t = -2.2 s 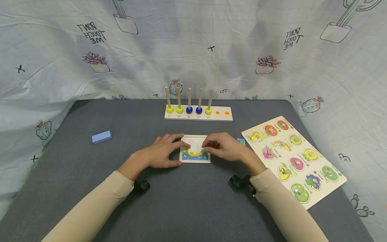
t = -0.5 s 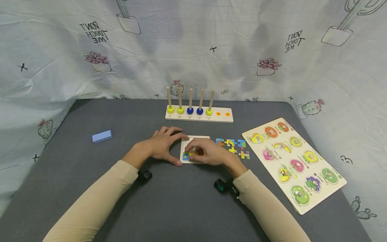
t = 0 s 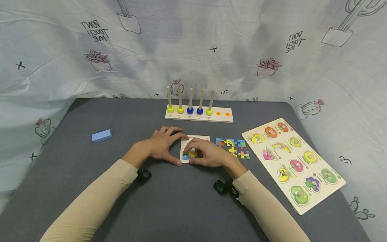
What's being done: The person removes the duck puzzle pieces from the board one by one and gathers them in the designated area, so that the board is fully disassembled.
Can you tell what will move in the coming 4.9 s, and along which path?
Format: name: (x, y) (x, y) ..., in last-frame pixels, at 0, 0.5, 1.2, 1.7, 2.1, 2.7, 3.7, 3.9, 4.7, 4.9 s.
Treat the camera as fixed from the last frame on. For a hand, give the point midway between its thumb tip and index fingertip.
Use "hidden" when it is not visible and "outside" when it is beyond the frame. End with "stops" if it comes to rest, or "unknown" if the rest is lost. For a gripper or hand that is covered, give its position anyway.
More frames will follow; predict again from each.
blue and green corner puzzle piece: (187, 156) (187, 156) (187, 156) (187, 155) (188, 155) (191, 154) (201, 148) (205, 149) (220, 157) (221, 159)
right hand: (184, 159) (183, 159) (183, 156) (183, 156) (184, 155) (189, 156) (197, 147) (200, 147) (216, 156) (217, 158)

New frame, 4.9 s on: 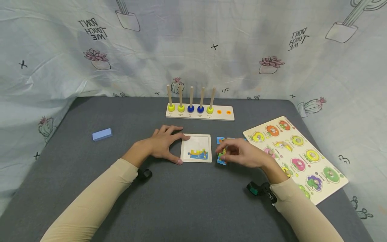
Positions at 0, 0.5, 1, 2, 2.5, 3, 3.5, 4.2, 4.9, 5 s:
right hand: (218, 157) (218, 162) (218, 161) (213, 159) (200, 153) (192, 153) (190, 154) (189, 155) stops

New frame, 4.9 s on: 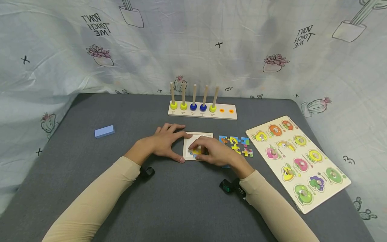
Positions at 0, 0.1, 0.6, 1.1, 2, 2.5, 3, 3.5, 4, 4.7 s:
blue and yellow edge puzzle piece: (197, 153) (197, 152) (198, 152) (200, 152) (200, 147) (204, 144) (205, 147) (213, 147) (224, 148) (236, 156)
right hand: (190, 155) (190, 155) (192, 155) (192, 155) (194, 149) (197, 143) (201, 149) (208, 149) (218, 151) (232, 158)

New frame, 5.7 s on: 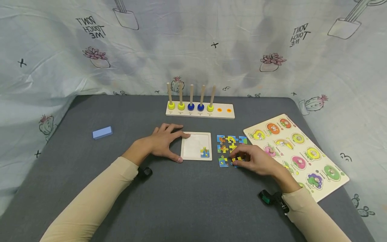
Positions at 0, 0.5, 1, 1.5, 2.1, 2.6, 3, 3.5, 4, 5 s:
right hand: (231, 162) (231, 162) (230, 163) (228, 160) (214, 156) (207, 153) (203, 152) (201, 154) stops

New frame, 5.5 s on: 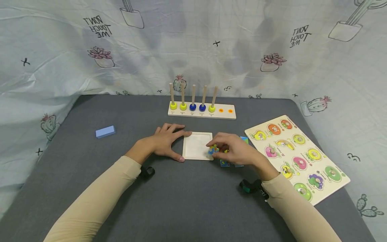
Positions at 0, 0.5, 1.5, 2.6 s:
blue and yellow corner puzzle piece: (213, 151) (221, 145) (241, 151) (252, 162)
right hand: (209, 153) (216, 149) (239, 154) (247, 163)

